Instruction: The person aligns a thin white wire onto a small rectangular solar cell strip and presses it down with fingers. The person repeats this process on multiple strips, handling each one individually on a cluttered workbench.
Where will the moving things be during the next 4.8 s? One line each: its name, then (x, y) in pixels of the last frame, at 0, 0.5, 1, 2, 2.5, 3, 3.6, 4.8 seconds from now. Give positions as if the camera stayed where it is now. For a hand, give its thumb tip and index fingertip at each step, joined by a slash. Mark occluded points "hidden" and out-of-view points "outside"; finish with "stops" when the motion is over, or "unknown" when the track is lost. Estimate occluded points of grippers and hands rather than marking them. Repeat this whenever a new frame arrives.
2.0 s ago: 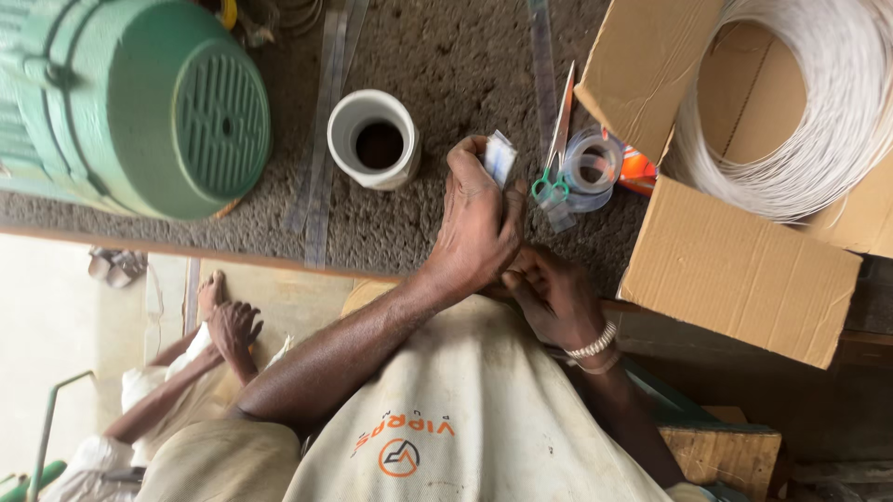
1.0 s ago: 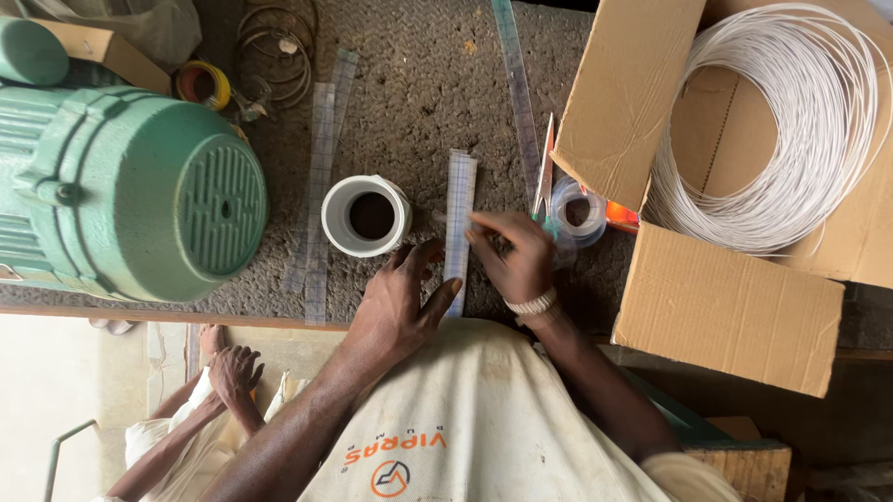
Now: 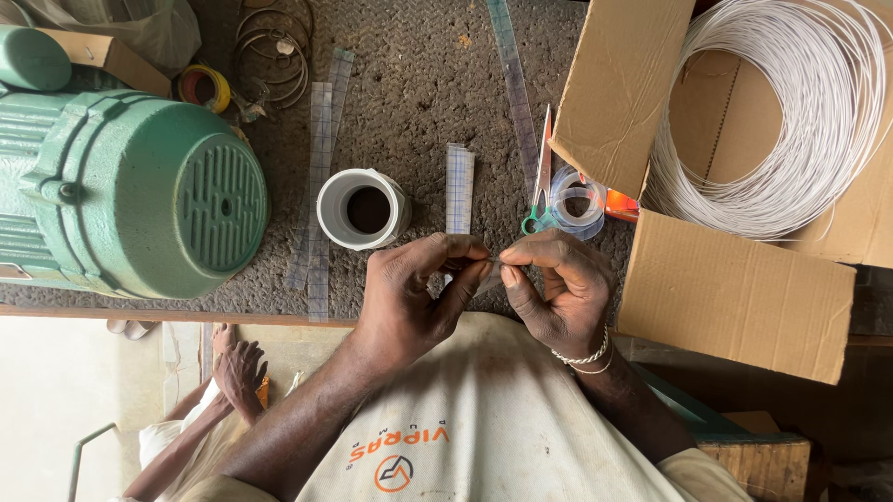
white PVC pipe fitting: (363, 209) (363, 209) (363, 209) (341, 205) (284, 183) stops
translucent plastic strip: hidden hidden hidden hidden hidden hidden (448, 245) (470, 291)
left hand: (483, 271)/(482, 250) (473, 269)/(482, 248) (465, 275)/(474, 256) (374, 221)/(305, 163) (323, 197)/(253, 126) (432, 274)/(431, 245) (460, 303)/(453, 244) (475, 276)/(475, 259)
right hand: (507, 267)/(511, 255) (495, 266)/(506, 254) (518, 262)/(528, 258) (481, 234)/(471, 205) (476, 233)/(469, 210) (450, 224)/(450, 200) (453, 287)/(463, 227) (492, 273)/(498, 264)

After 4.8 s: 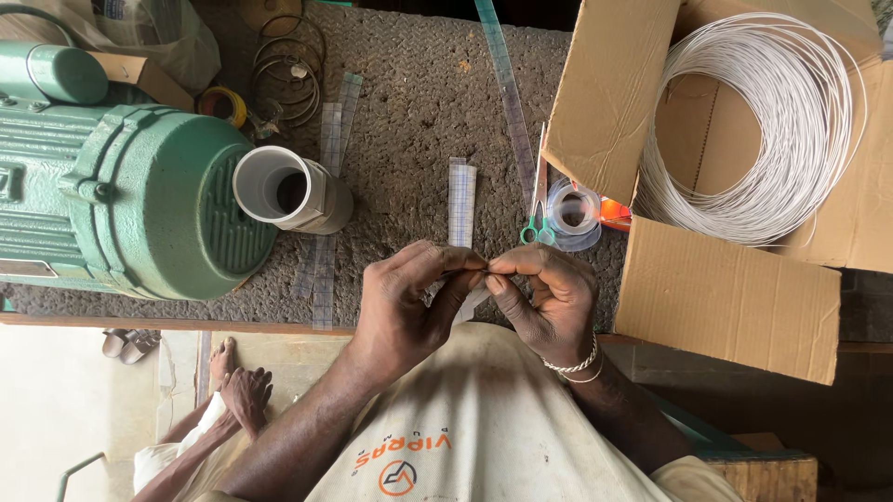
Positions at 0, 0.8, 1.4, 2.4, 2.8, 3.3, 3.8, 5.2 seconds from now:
translucent plastic strip: hidden hidden (477, 292) (490, 295) (453, 281) hidden hidden hidden
translucent plastic strip: hidden hidden hidden hidden hidden (461, 311) (473, 308) (463, 331)
left hand: (477, 280)/(477, 263) (435, 273)/(441, 262) (461, 297)/(456, 252) (481, 293)/(487, 276) (449, 272)/(451, 272) (458, 286)/(454, 243) (477, 284)/(476, 270) (456, 314)/(462, 311)
right hand: (494, 280)/(499, 270) (492, 242)/(499, 240) (491, 290)/(519, 239) (497, 297)/(512, 287) (458, 234)/(465, 212) (487, 288)/(509, 238) (496, 283)/(502, 267) (461, 245)/(460, 219)

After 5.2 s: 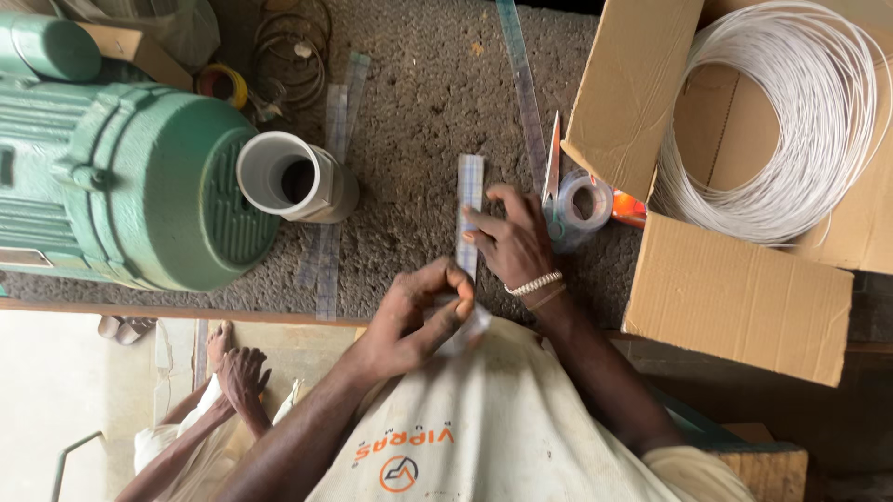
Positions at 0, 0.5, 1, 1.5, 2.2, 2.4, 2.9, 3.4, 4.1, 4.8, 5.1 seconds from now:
translucent plastic strip: hidden (477, 297) (491, 285) (498, 285) hidden hidden hidden hidden hidden hidden hidden
translucent plastic strip: hidden hidden hidden hidden (484, 265) (479, 299) (488, 280) (492, 292) hidden hidden hidden
left hand: (463, 307)/(469, 305) (483, 272)/(488, 253) (485, 277)/(491, 259) (481, 284)/(489, 267) (461, 304)/(462, 301) (483, 278)/(482, 250) (476, 279)/(482, 264) (474, 283)/(484, 276) (461, 289)/(454, 258) (487, 283)/(491, 265) (479, 279)/(488, 266)
right hand: (467, 235)/(467, 209) (493, 287)/(514, 245) (503, 273)/(509, 260) (505, 283)/(519, 276) (487, 267)/(505, 231) (502, 285)/(517, 252) (493, 279)/(503, 268) (519, 273)/(528, 276) (493, 274)/(515, 231) (500, 277)/(510, 265) (500, 276)/(509, 269)

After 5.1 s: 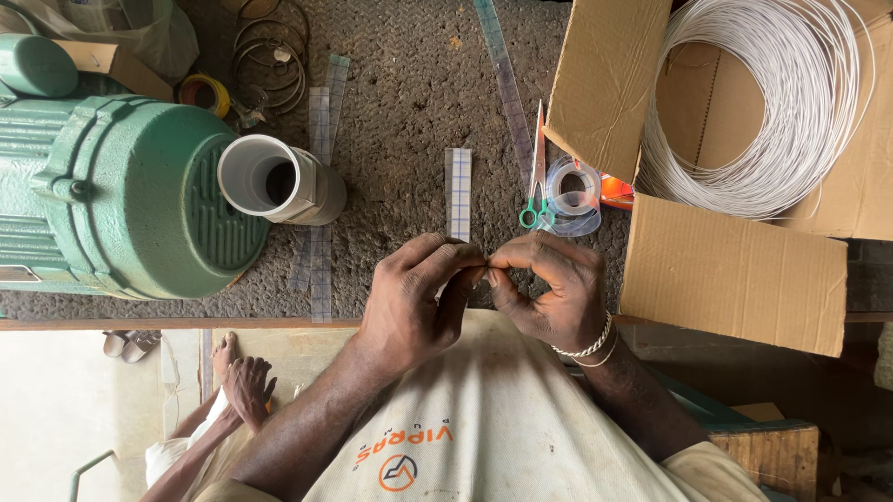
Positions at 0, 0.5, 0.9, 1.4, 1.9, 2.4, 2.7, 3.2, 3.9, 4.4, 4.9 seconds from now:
translucent plastic strip: (484, 272) (459, 284) hidden hidden hidden hidden hidden hidden hidden hidden hidden
translucent plastic strip: hidden hidden hidden (476, 293) (479, 274) (463, 273) (447, 277) hidden hidden hidden hidden
left hand: (471, 271)/(478, 257) (445, 255)/(450, 250) (437, 286)/(445, 285) (484, 267)/(477, 246) (469, 266)/(476, 247) (452, 251)/(456, 244) (432, 268)/(428, 275) (480, 265)/(479, 241) (464, 266)/(472, 245) (463, 262)/(472, 250) (465, 306)/(455, 312)
right hand: (491, 267)/(500, 259) (522, 219)/(523, 223) (459, 237)/(460, 223) (503, 267)/(510, 249) (490, 253)/(495, 248) (510, 240)/(515, 239) (456, 226)/(456, 196) (485, 265)/(502, 224) (483, 260)/(493, 247) (515, 252)/(521, 250) (464, 233)/(465, 215)

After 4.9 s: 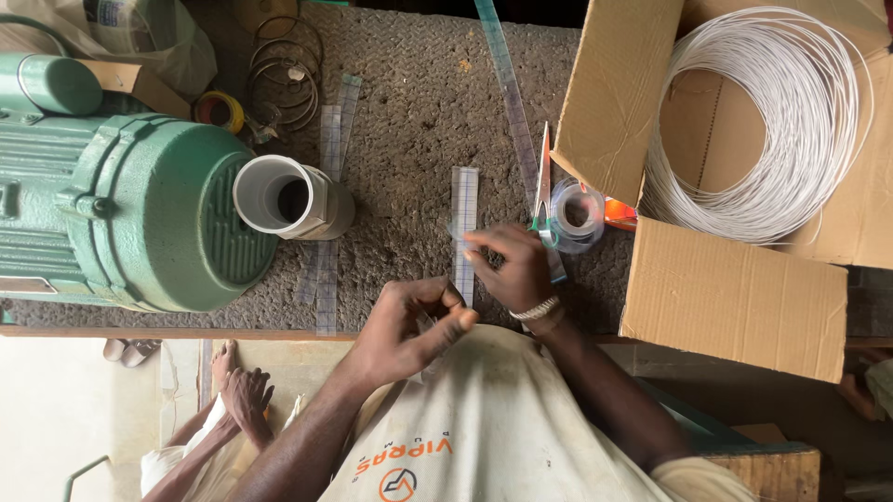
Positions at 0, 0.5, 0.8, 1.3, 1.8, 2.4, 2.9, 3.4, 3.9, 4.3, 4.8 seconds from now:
translucent plastic strip: hidden (487, 298) (486, 293) (462, 299) hidden hidden hidden hidden hidden hidden hidden
translucent plastic strip: hidden hidden hidden hidden (447, 257) (489, 297) (497, 303) hidden hidden hidden hidden
left hand: (468, 322)/(458, 328) (486, 290)/(482, 270) (477, 292)/(480, 274) (443, 279)/(446, 270) (459, 294)/(452, 295) (485, 292)/(489, 274) (487, 299)/(495, 283) (445, 294)/(443, 299) (487, 281)/(487, 267) (484, 284)/(486, 268) (472, 301)/(486, 285)
right hand: (469, 249)/(469, 232) (506, 287)/(513, 267) (495, 284)/(505, 276) (526, 255)/(530, 258) (468, 265)/(472, 253) (501, 290)/(509, 275) (507, 306)/(521, 295) (460, 251)/(463, 226) (500, 292)/(521, 255) (501, 283)/(507, 276) (506, 299)/(517, 291)

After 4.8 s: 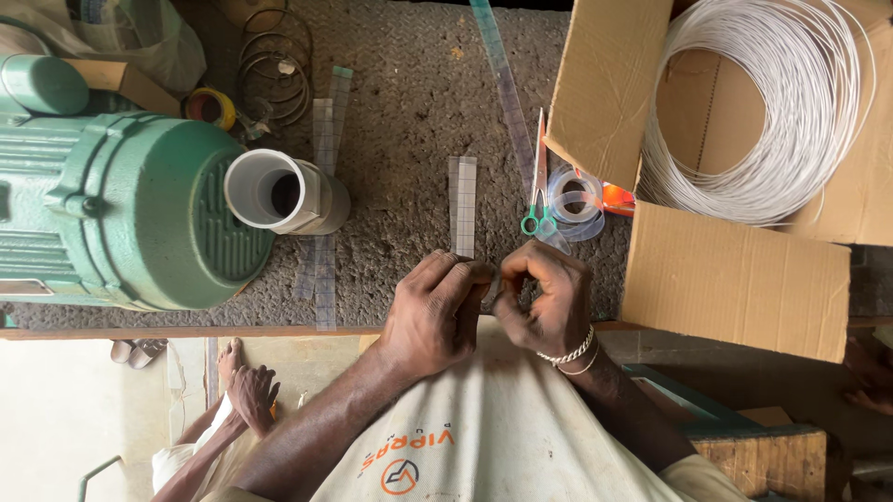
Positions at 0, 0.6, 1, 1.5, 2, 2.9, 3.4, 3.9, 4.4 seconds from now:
translucent plastic strip: hidden (480, 247) (466, 302) (482, 282) (487, 291) hidden hidden hidden hidden
translucent plastic strip: hidden hidden hidden hidden hidden (472, 302) (476, 305) (466, 307) (431, 363)
left hand: (471, 292)/(485, 275) (453, 280)/(447, 280) (475, 275)/(471, 260) (473, 284)/(475, 268) (475, 288)/(480, 273) (478, 281)/(476, 248) (479, 283)/(483, 270) (453, 286)/(459, 281) (471, 323)/(462, 329)
right hand: (506, 288)/(516, 280) (473, 260)/(481, 230) (486, 278)/(497, 254) (487, 276)/(495, 263) (502, 285)/(510, 283) (505, 282)/(523, 245) (498, 280)/(502, 268) (526, 241)/(530, 246) (453, 257)/(469, 201)

